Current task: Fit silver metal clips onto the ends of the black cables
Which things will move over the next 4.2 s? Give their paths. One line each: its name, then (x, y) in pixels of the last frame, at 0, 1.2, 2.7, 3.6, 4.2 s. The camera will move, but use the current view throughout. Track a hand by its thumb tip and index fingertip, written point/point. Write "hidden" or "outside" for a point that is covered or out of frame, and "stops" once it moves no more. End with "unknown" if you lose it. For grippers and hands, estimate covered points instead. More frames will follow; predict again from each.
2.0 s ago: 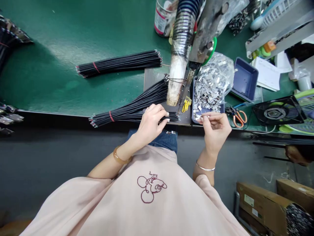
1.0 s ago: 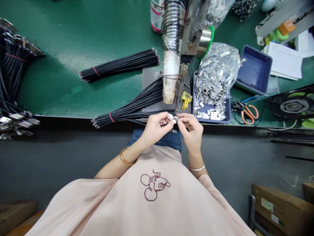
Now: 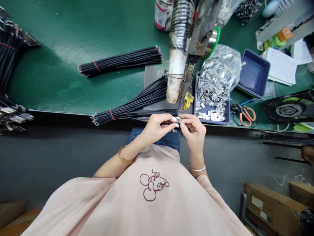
left hand: (178, 125)/(177, 125) (177, 118)/(174, 121) (174, 119)/(175, 121) (175, 126)/(174, 127) (179, 121)/(176, 122)
right hand: (181, 123)/(179, 124) (180, 124)/(179, 125) (181, 122)/(180, 124) (179, 124)/(176, 124) (196, 123)/(197, 120)

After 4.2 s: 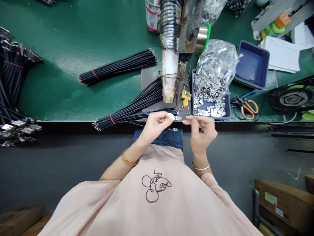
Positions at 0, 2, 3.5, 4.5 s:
thin silver solder wire: (187, 102) (211, 94) (189, 98) (185, 99)
silver metal clip: (178, 118) (175, 130) hidden hidden
left hand: (178, 120)/(174, 121) (175, 134)/(177, 135) (175, 121)/(176, 122) (176, 119)/(174, 120)
right hand: (194, 120)/(195, 117) (197, 117)/(198, 115) (179, 118)/(178, 120) (183, 121)/(181, 121)

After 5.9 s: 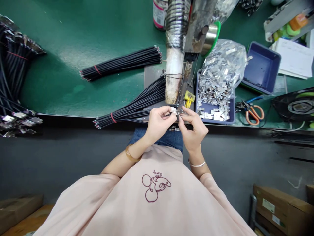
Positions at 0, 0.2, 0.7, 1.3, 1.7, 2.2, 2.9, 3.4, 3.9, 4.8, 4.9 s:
silver metal clip: (180, 112) (179, 115) (179, 116) (178, 116) (179, 114) (180, 120) (181, 119) (178, 120) (175, 125) (177, 122) (177, 121)
left hand: (177, 114)/(175, 119) (175, 117)/(175, 120) (177, 119)/(175, 122) (176, 118)/(175, 121) (175, 116)/(175, 119) (175, 121)/(176, 123) (178, 125)/(176, 123) (177, 126)/(175, 125) (175, 128)/(173, 129) (174, 125)/(172, 126) (175, 126)/(173, 127)
right hand: (181, 119)/(179, 119) (181, 119)/(180, 121) (181, 121)/(180, 121) (181, 120)/(180, 122) (180, 117)/(179, 118) (186, 118)/(187, 121) (186, 120)/(184, 121) (177, 123)/(177, 125) (176, 125)/(175, 126) (179, 122)/(179, 123) (178, 122)/(178, 125)

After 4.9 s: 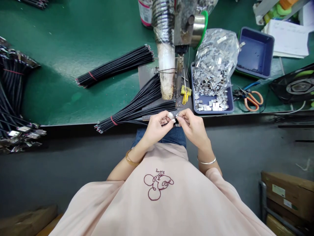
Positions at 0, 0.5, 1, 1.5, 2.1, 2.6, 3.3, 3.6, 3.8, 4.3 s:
thin silver solder wire: (186, 94) (185, 97) (185, 93) (184, 92) (185, 93) (206, 94) (186, 92) (187, 91) (188, 91) (216, 90)
silver metal clip: (177, 116) (177, 112) (176, 107) (176, 108) (176, 108) (182, 122) (177, 108) (177, 108) (177, 110) (177, 125)
left hand: (175, 121)/(173, 122) (178, 113)/(174, 115) (178, 109)/(173, 111) (178, 109)/(173, 111) (179, 109)/(173, 112) (180, 124)/(178, 125) (178, 110)/(174, 112) (178, 110)/(173, 112) (179, 111)/(173, 113) (177, 129)/(178, 129)
right hand: (177, 117)/(178, 120) (184, 116)/(183, 115) (179, 111)/(179, 112) (180, 114)/(181, 117) (180, 113)/(180, 115) (226, 116)/(222, 117) (180, 114)/(180, 116) (180, 116)/(181, 119) (180, 117)/(181, 119) (235, 105)/(235, 109)

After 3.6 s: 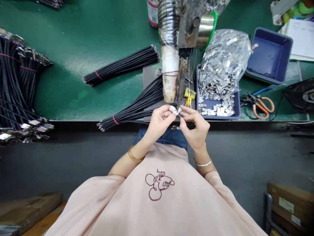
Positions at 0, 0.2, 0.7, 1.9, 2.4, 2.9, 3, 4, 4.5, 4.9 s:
thin silver solder wire: (189, 95) (190, 95) (221, 95) (187, 99) (189, 99) (188, 99) (188, 99) (186, 99) (187, 98) (188, 96)
silver metal clip: (179, 111) (178, 113) (178, 128) hidden hidden hidden hidden hidden hidden hidden
silver metal clip: hidden hidden hidden (182, 117) (179, 117) (179, 117) (179, 118) (178, 116) (179, 113) (179, 111)
left hand: (179, 113)/(174, 115) (180, 115)/(174, 117) (177, 132)/(179, 133) (176, 121)/(177, 126) (176, 122)/(177, 123) (176, 122)/(177, 123) (178, 123)/(178, 123) (177, 118)/(175, 121) (177, 117)/(176, 118) (176, 114)/(174, 118)
right hand: (181, 120)/(182, 122) (181, 121)/(182, 123) (240, 112)/(240, 117) (185, 118)/(185, 120) (181, 120)/(179, 121) (182, 121)/(179, 121) (181, 121)/(179, 122) (183, 119)/(182, 119) (181, 120)/(181, 120) (182, 117)/(181, 117)

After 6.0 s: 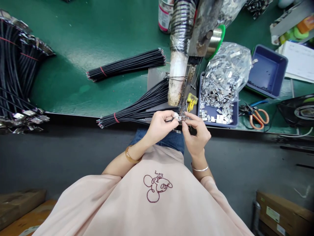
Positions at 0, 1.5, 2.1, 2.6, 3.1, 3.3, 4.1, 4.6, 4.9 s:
thin silver solder wire: (190, 103) (187, 108) (193, 110) (193, 105) (195, 107) (191, 105) (193, 101) (191, 102) (219, 104)
silver metal clip: (182, 118) (189, 133) (181, 122) (181, 122) (182, 121) (181, 119) (182, 114) (182, 117) (178, 132)
left hand: (178, 121)/(176, 125) (182, 135)/(179, 140) (177, 127)/(178, 129) (175, 128)/(175, 134) (179, 124)/(178, 126) (180, 121)/(178, 123) (182, 117)/(178, 117) (182, 121)/(178, 124) (176, 138)/(179, 140)
right hand: (184, 124)/(183, 123) (191, 124)/(191, 128) (203, 128)/(199, 126) (181, 127)/(180, 127) (201, 125)/(203, 121) (185, 125)/(185, 126) (185, 123)/(185, 126) (189, 121)/(188, 121) (241, 129)/(242, 127)

